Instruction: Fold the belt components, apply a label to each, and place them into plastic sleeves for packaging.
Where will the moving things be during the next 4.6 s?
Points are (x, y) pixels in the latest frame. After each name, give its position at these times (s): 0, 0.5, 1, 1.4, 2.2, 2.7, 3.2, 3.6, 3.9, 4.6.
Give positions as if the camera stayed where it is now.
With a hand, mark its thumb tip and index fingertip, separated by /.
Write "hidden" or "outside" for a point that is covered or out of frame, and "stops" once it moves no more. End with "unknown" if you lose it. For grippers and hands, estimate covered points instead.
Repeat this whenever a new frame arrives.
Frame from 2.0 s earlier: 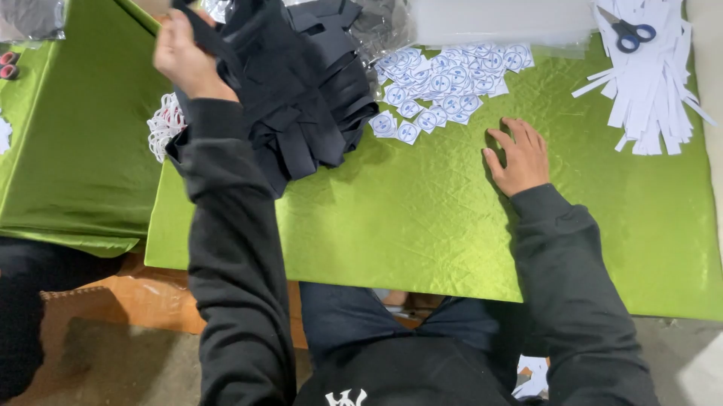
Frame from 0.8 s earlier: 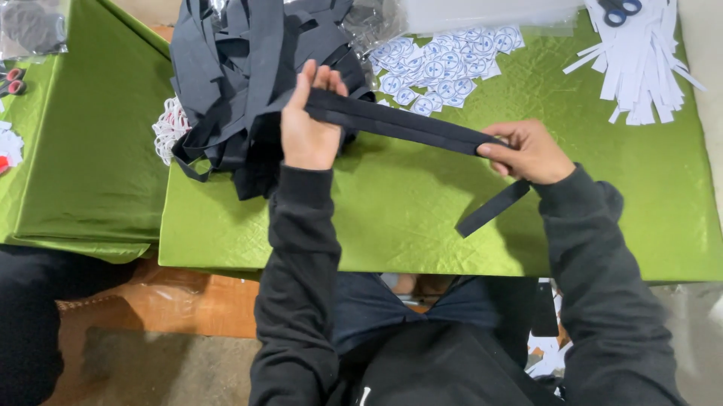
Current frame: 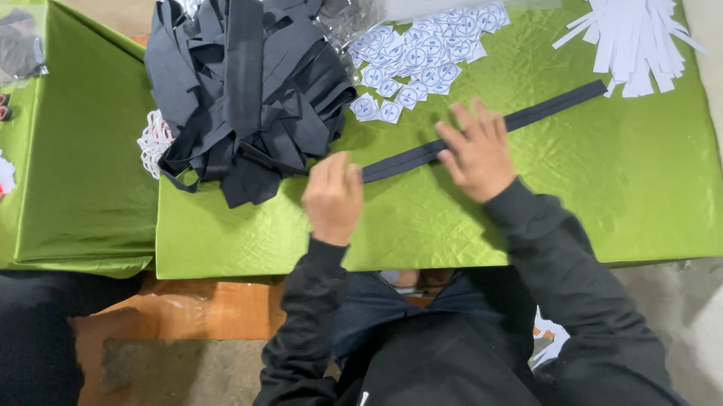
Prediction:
black fabric necktie-shaped strip: (395, 166) (413, 156) (414, 154) (403, 155) (407, 165) (415, 164) (407, 164) (417, 161) (371, 180) (395, 148)
left hand: (355, 166)/(347, 154) (401, 199)/(384, 167) (402, 196)/(386, 168) (351, 178)/(356, 166) (377, 181)/(369, 162) (417, 202)/(408, 172) (413, 202)/(405, 170) (419, 199)/(410, 168) (394, 202)/(418, 191) (393, 156)/(384, 137)
right hand: (442, 145)/(440, 125) (531, 126)/(552, 98) (505, 136)/(510, 107) (567, 108)/(563, 100) (529, 108)/(546, 86) (504, 150)/(506, 121) (410, 202)/(401, 171) (561, 117)/(583, 93) (419, 185)/(417, 160) (411, 161)/(396, 151)

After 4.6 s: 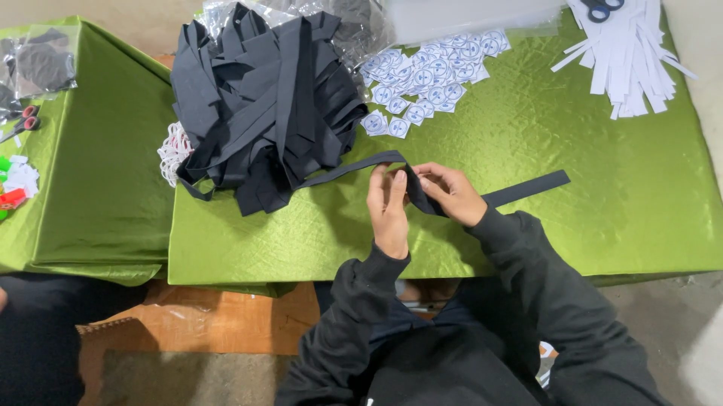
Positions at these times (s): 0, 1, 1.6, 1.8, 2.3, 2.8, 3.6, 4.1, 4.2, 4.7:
black fabric necktie-shaped strip: (404, 167) (444, 157) (451, 164) (448, 157) (446, 154) (432, 178) (416, 184) (422, 181) stops
left hand: (402, 174)/(393, 156) (309, 184)/(313, 190) (438, 163)/(452, 157) (408, 154)/(422, 150) (294, 173)/(310, 156) (296, 199)/(297, 188) (389, 219)/(382, 195) (430, 222)/(416, 189) (430, 222)/(418, 190) (429, 219)/(424, 192)
right hand: (420, 179)/(405, 170) (593, 97)/(578, 100) (493, 125)/(467, 122) (521, 124)/(496, 122) (580, 112)/(567, 110) (587, 113)/(598, 98) (506, 146)/(509, 123) (512, 155)/(520, 128) (537, 142)/(554, 118) (514, 147)/(522, 123)

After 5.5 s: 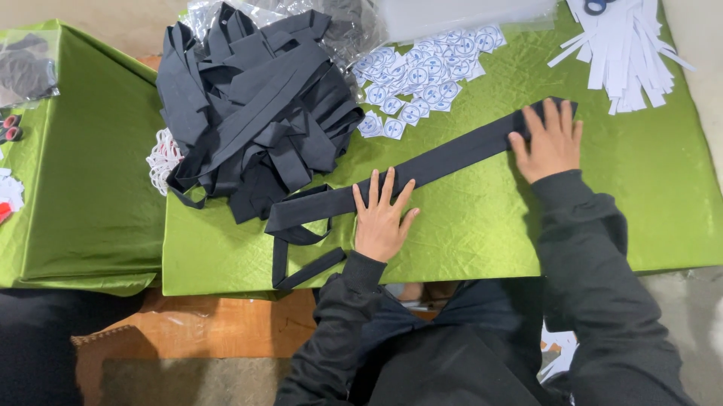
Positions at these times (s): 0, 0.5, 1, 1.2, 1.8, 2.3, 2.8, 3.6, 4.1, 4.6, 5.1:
black fabric necktie-shaped strip: (418, 170) (405, 178) (411, 182) (403, 171) (418, 166) (411, 166) (410, 170) (422, 175) (429, 203) (431, 181) (438, 157)
left hand: (417, 209)/(413, 182) (379, 189)/(386, 171) (340, 203)/(332, 190) (368, 201)/(366, 173) (420, 204)/(420, 178) (417, 204)/(417, 178) (396, 192)/(403, 171) (357, 204)/(348, 190) (421, 207)/(431, 192) (419, 185)/(427, 152) (381, 200)/(377, 174)
right hand: (512, 135)/(524, 109) (445, 181)/(431, 164) (527, 135)/(526, 128) (527, 111)/(549, 82) (523, 131)/(538, 108) (467, 153)/(468, 127) (437, 183)/(428, 161) (547, 122)/(552, 117) (428, 212)/(428, 199) (415, 210)/(411, 143) (535, 120)/(520, 102)

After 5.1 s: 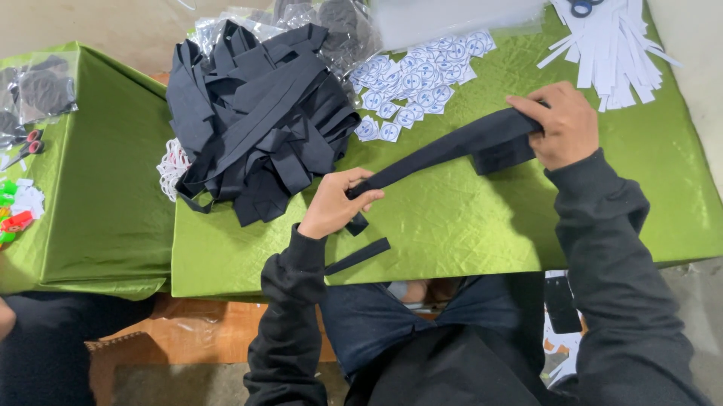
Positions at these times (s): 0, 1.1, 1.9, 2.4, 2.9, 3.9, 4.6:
black fabric necktie-shaped strip: (435, 152) (421, 189) (386, 158) (322, 179) (405, 165) (393, 167) (399, 187)
left hand: (381, 195)/(377, 171) (407, 179)/(420, 181) (365, 137)/(318, 89) (266, 158)/(257, 143) (257, 230)/(254, 219) (259, 237)/(242, 227) (260, 259)/(239, 254)
right hand: (530, 114)/(514, 97) (434, 194)/(416, 150) (420, 219)/(410, 206) (460, 270)/(461, 269) (566, 102)/(546, 98) (512, 100)/(518, 84) (534, 108)/(550, 87)

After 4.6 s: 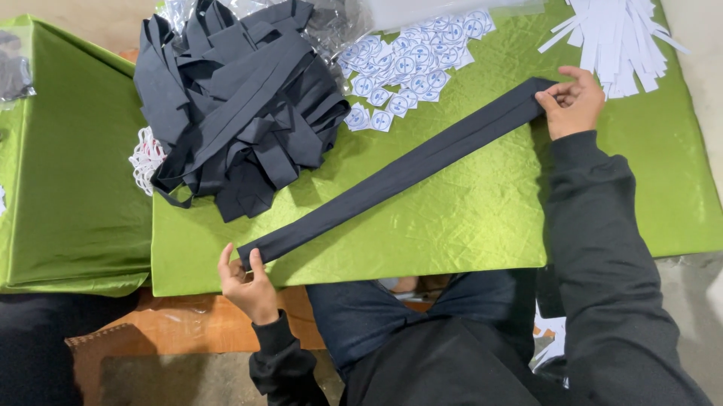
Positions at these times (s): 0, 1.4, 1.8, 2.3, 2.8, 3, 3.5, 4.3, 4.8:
black fabric necktie-shaped strip: (398, 176) (428, 167) (427, 164) (420, 166) (419, 168) (422, 167) (404, 178) (411, 170) (399, 175)
left hand: (252, 251)/(230, 245) (303, 254)/(293, 237) (278, 253)/(278, 244) (289, 261)/(281, 250) (402, 218)/(397, 190) (416, 214)/(412, 183) (331, 251)/(310, 225) (400, 217)/(382, 184) (399, 218)/(381, 185)
right hand: (539, 92)/(557, 70) (588, 62)/(568, 63) (550, 82)/(554, 68) (544, 84)/(554, 95) (551, 84)/(558, 90) (553, 86)/(585, 65) (416, 177)/(402, 153) (435, 145)/(433, 118) (390, 194)/(376, 169)

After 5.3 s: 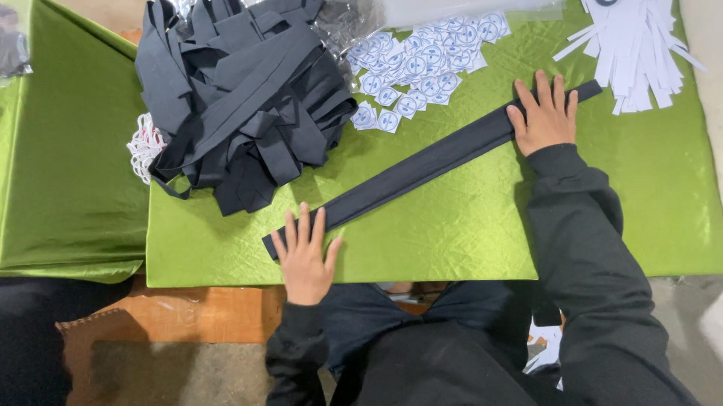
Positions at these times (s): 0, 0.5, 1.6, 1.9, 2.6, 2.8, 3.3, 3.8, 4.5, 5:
black fabric necktie-shaped strip: (420, 167) (422, 167) (417, 168) (417, 167) (395, 182) (395, 181) (395, 182) (405, 183) stops
left hand: (341, 240)/(322, 208) (309, 253)/(291, 224) (307, 250)/(290, 225) (312, 238)/(286, 223) (455, 171)/(457, 154) (456, 169)/(458, 151) (458, 165)/(457, 144) (492, 141)/(487, 137) (491, 145)/(491, 130) (485, 135)/(483, 130)
right hand: (510, 107)/(518, 80) (543, 98)/(577, 73) (511, 135)/(496, 114) (514, 130)/(503, 120) (527, 114)/(533, 97) (525, 120)/(541, 94) (508, 115)/(505, 113) (509, 98)/(502, 112) (526, 99)/(521, 93) (554, 94)/(530, 123)

